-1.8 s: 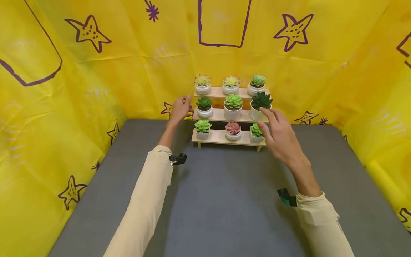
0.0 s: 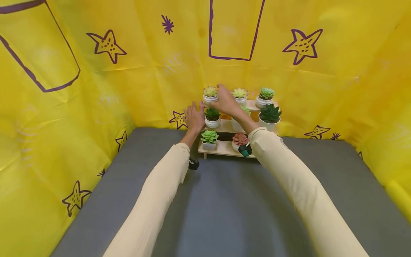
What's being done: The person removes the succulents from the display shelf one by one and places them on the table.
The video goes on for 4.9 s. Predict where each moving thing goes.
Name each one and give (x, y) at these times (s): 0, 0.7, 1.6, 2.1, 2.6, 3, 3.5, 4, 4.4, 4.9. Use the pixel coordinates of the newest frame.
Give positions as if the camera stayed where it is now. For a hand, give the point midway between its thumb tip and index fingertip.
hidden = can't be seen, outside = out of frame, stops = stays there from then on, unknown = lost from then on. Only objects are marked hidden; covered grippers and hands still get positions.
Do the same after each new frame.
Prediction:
yellow-green succulent in ribbed white pot: (211, 96) (210, 96) (210, 93) (225, 84) (253, 89) (286, 102) (299, 128) (289, 142) stops
right hand: (211, 92) (208, 94) (206, 95) (220, 83) (249, 87) (283, 100) (299, 127) (289, 143) (289, 145) (290, 141)

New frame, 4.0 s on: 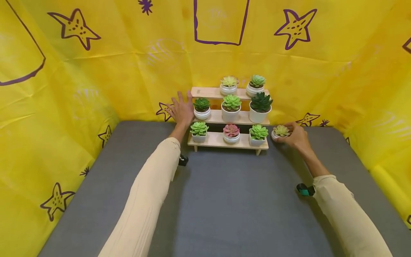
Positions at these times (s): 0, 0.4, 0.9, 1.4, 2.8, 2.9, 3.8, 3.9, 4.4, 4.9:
pale green succulent in ribbed white pot: (229, 86) (229, 86) (229, 86) (229, 86) (227, 86) (227, 86) (226, 84) (226, 83) (232, 77) (263, 90)
right hand: (280, 133) (280, 135) (281, 131) (280, 108) (227, 85) (226, 87) (225, 89) (224, 87) (230, 78) (260, 89)

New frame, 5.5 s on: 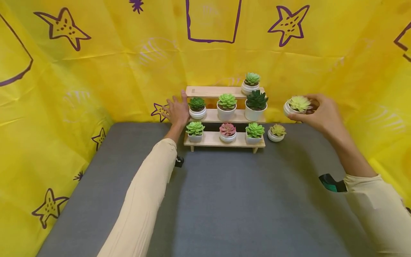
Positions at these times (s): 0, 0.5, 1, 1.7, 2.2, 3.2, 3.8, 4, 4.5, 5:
pale green succulent in ribbed white pot: (297, 108) (303, 131) (294, 136) stops
right hand: (295, 106) (304, 130) (296, 135) (295, 135) (303, 126) (260, 77) (250, 84) (249, 86) (246, 87) (247, 83)

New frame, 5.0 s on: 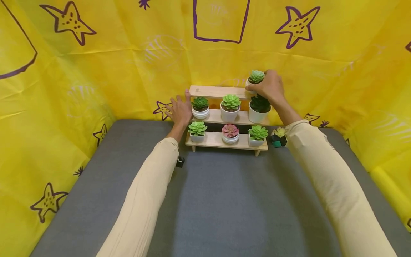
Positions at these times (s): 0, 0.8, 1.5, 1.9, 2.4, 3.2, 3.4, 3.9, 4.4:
mint green succulent in ribbed white pot: (256, 80) (291, 81) (319, 115) (323, 131) (318, 141) stops
right hand: (252, 84) (284, 83) (316, 114) (322, 130) (320, 140) (324, 138) (326, 130) (298, 108) (225, 119)

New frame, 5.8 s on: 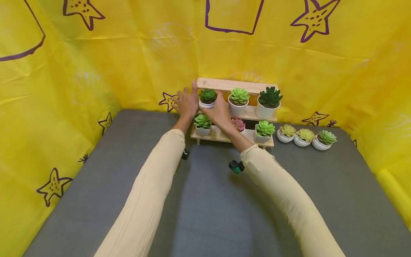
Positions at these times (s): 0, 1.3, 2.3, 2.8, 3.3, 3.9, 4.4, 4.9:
dark green succulent in ribbed white pot: (207, 100) (217, 112) (286, 132) (291, 145) (290, 147) (295, 147) stops
right hand: (205, 98) (214, 109) (283, 129) (291, 143) (290, 145) (292, 134) (257, 119) (238, 106)

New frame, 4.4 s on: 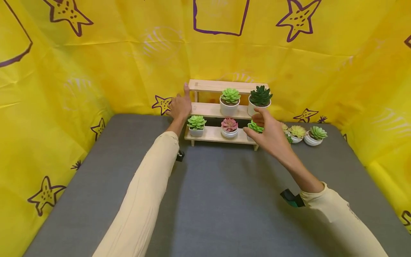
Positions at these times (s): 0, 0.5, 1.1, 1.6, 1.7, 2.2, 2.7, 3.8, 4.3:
bright green succulent in smooth white pot: (229, 102) (229, 102) (230, 101) (230, 101) (230, 101) (230, 100) (248, 109) (306, 129) (311, 134)
right hand: (248, 118) (229, 106) (228, 101) (228, 102) (227, 101) (228, 101) (245, 109) (304, 130) (309, 135)

